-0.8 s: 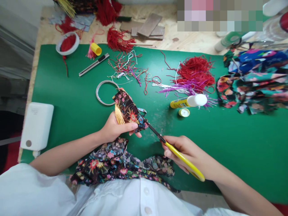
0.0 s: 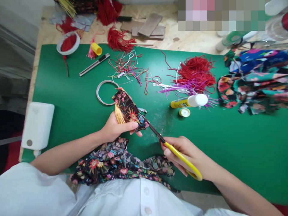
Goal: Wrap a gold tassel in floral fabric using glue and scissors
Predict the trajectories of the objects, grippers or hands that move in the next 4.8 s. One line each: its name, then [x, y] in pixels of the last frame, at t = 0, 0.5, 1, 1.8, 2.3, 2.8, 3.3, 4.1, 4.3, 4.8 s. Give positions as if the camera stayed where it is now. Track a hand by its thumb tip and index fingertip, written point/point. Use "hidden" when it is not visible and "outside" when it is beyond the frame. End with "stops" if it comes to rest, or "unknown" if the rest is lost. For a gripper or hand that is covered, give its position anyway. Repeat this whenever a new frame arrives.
gold tassel wrapped in black floral fabric: [129, 110] [129, 111] [132, 114] [133, 116] [134, 116] [134, 116] [134, 116] [136, 119] stops
left hand: [140, 124]/[136, 127] [141, 124]/[137, 126] [143, 130]/[137, 132] [144, 133]/[139, 133] [145, 132]/[139, 134] [146, 132]/[140, 133] [147, 132]/[141, 132] [149, 140]/[141, 136] stops
right hand: [157, 153]/[171, 156] [157, 152]/[168, 156] [155, 156]/[167, 155] [160, 153]/[168, 156] [158, 150]/[167, 155] [158, 148]/[168, 155] [157, 150]/[167, 155] [159, 150]/[163, 157] stops

